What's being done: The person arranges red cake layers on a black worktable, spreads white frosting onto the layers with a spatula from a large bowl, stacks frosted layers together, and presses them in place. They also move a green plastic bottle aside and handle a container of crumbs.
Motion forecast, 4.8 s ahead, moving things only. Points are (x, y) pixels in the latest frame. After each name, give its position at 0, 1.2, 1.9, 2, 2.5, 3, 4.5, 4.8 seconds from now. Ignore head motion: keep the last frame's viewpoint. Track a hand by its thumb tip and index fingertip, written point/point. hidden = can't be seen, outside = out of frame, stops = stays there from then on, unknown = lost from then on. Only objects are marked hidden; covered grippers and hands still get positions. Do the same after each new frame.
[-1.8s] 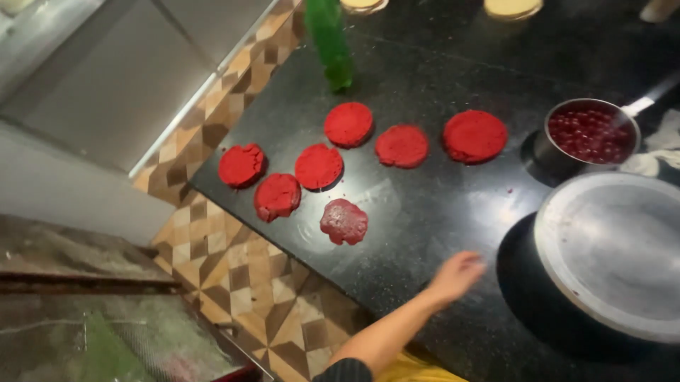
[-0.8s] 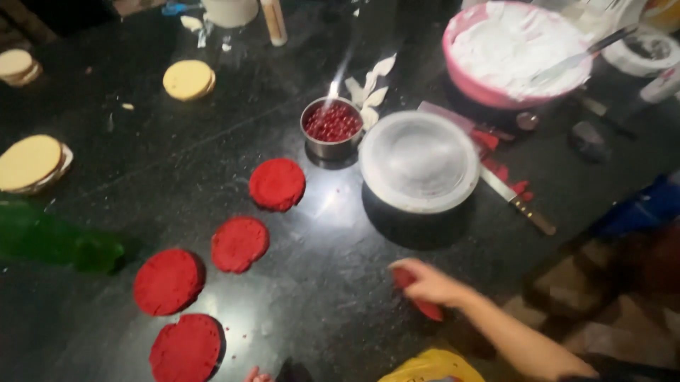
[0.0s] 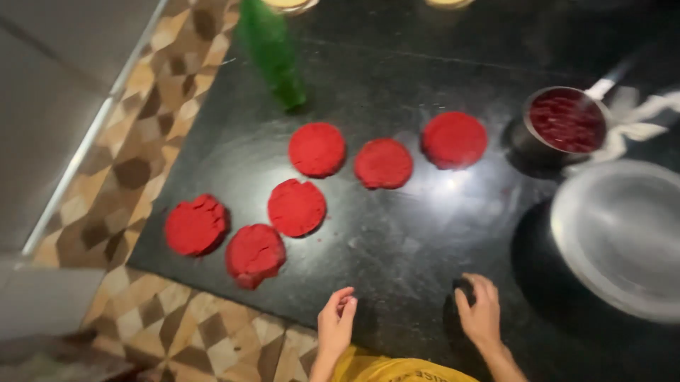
round red cake layer: (317, 149) (319, 156) (319, 157) (317, 159) (325, 163) (337, 192) (386, 305) (379, 303)
left hand: (352, 300)/(350, 290) (311, 138)/(301, 141) (312, 136)/(314, 137) (310, 133)/(312, 134) (318, 141)/(322, 139) (320, 179)/(319, 172) (357, 315)/(351, 302) (353, 313)/(349, 300)
right hand: (459, 291)/(466, 276) (451, 275)/(460, 262) (447, 273)/(456, 261) (447, 271)/(455, 259) (449, 269)/(457, 258) (449, 268)/(457, 257) (407, 298)/(412, 280) (401, 299)/(400, 279)

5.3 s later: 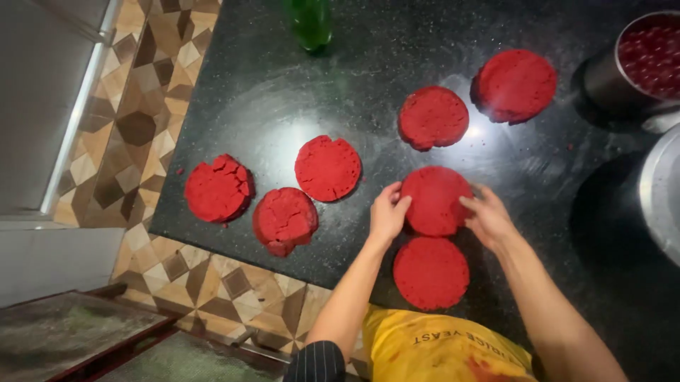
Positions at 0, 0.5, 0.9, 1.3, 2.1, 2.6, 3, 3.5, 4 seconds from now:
notched red cake layer: (327, 168) (327, 168) (327, 168) (327, 168) (327, 168) (327, 168) (327, 168) (323, 168) (360, 208)
cracked domed red cake layer: (285, 220) (285, 220) (285, 220) (285, 220) (285, 220) (285, 220) (285, 220) (287, 216) (298, 177)
left hand: (408, 198)/(399, 183) (406, 199)/(390, 184) (363, 244)/(349, 231) (235, 246)/(232, 239) (208, 211)/(213, 208) (188, 218)/(178, 209) (257, 214)/(251, 197) (303, 245)/(288, 213) (313, 202)/(303, 173)
right hand: (462, 197)/(464, 182) (467, 196)/(463, 188) (471, 213)/(468, 202) (372, 231)/(367, 216) (232, 177)/(240, 155) (289, 196)/(294, 178) (353, 182)/(371, 166) (338, 170)/(352, 157) (379, 210)/(388, 194)

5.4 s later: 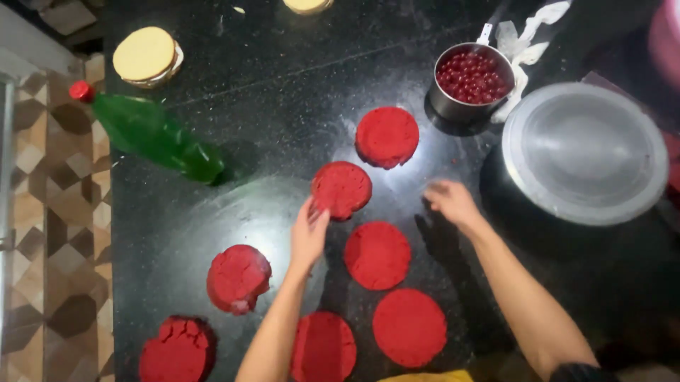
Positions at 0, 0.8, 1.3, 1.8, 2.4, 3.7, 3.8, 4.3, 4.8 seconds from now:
red cake layer with crumbled edge: (175, 351) (175, 351) (175, 351) (175, 351) (175, 351) (175, 351) (175, 351) (182, 360) (199, 346)
rough-edged red cake layer: (387, 136) (432, 179) (490, 300) (486, 301) (454, 250) (437, 217) stops
left hand: (325, 214)/(312, 198) (415, 172)/(399, 168) (468, 301)/(449, 280) (466, 297)/(450, 281) (431, 234)/(427, 224) outside outside (157, 376)/(144, 379) (167, 357)/(165, 352)
right hand: (427, 196)/(426, 190) (451, 177)/(454, 164) (514, 309)/(522, 293) (510, 309)/(514, 293) (516, 297)/(519, 281) (355, 317)/(352, 297) (326, 338)/(322, 314) (267, 335)/(262, 314) (233, 319)/(212, 304)

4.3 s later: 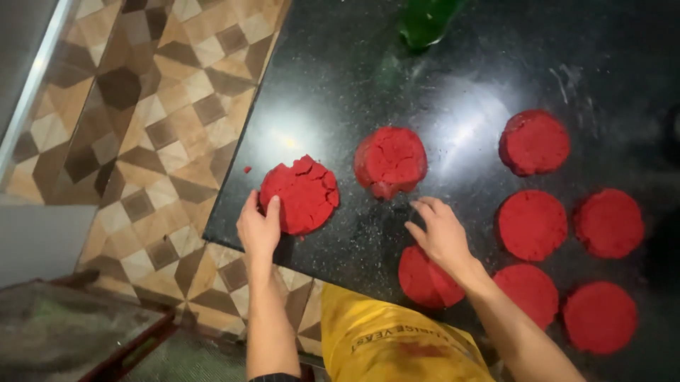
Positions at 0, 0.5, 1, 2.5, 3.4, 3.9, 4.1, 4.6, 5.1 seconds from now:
cracked domed red cake layer: (390, 161) (393, 158) (404, 153) (406, 150) (419, 123) (458, 93) stops
red cake layer with crumbled edge: (300, 196) (324, 194) (349, 202) (327, 214) (339, 214) (422, 188) (436, 181) stops
small broken red cake pieces: hidden hidden (347, 156) (347, 156) (347, 156) (347, 156) (347, 156) (355, 155) (407, 125)
dark red cake chunks: hidden hidden hidden hidden hidden (467, 178) (466, 195) (460, 174) (457, 166)
left hand: (275, 197)/(253, 190) (295, 186)/(285, 180) (318, 194)/(309, 187) (300, 216)/(295, 208) (319, 215)/(311, 202) (403, 185)/(391, 174) (418, 173)/(404, 161) (369, 180)/(351, 135) (415, 138)/(424, 94)
right hand: (410, 227)/(415, 205) (371, 191)/(367, 165) (414, 197)/(421, 178) (438, 183)/(456, 167) (393, 163)/(389, 140) (471, 196)/(478, 171) (466, 228)/(475, 197) (477, 189)/(485, 167) (462, 174)/(475, 151)

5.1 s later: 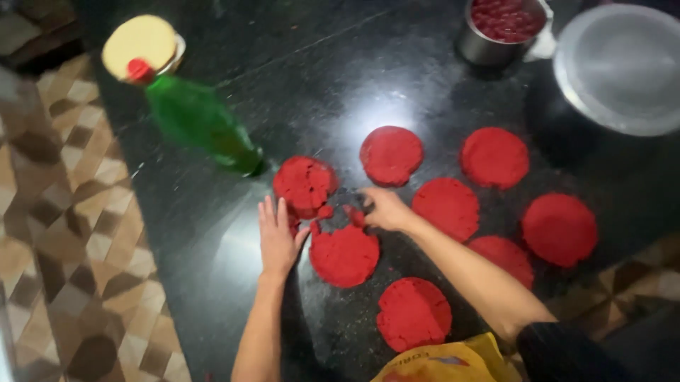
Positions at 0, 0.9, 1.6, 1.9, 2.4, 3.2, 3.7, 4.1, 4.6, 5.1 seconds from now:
notched red cake layer: (413, 314) (413, 314) (413, 314) (413, 314) (413, 314) (400, 311) stops
green plastic bottle: (199, 120) (199, 120) (199, 120) (199, 120) (199, 120) (199, 120) (199, 120) (305, 124) (570, 231) (596, 304)
small broken red cake pieces: (294, 224) (297, 201) (291, 197) (304, 199) (304, 204) stops
dark red cake chunks: (355, 216) (330, 192) stops
left hand: (307, 228)/(281, 199) (306, 214)/(290, 185) (296, 202)/(269, 186) (314, 211)/(288, 188) (314, 252)/(285, 250) (383, 335)/(365, 329) (226, 160)/(156, 153) (335, 103)/(310, 91) (429, 298)/(454, 253) (435, 311)/(475, 295)
right hand: (363, 219)/(357, 194) (377, 244)/(378, 225) (432, 272)/(429, 250) (456, 267)/(451, 246) (484, 264)/(482, 244) (441, 304)/(410, 278) (458, 282)/(448, 258) (453, 282)/(438, 252) (617, 260)/(582, 231) (580, 333)/(572, 319)

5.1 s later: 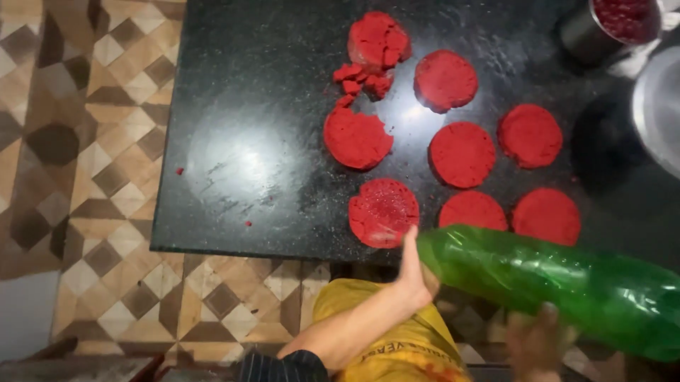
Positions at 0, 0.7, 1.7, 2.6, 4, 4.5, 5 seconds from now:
green plastic bottle: (552, 284) (625, 347) outside outside hidden hidden hidden
round metal cake turntable: (661, 111) (661, 111) (661, 111) (661, 111) (661, 111) (642, 122) (611, 95)
left hand: (414, 224)/(457, 228) (509, 238)/(552, 259) (601, 246)/(637, 270) (607, 180)/(642, 194) unknown
right hand: (526, 299)/(524, 290) (580, 366)/(570, 353) outside (644, 332)/(648, 317) outside outside outside

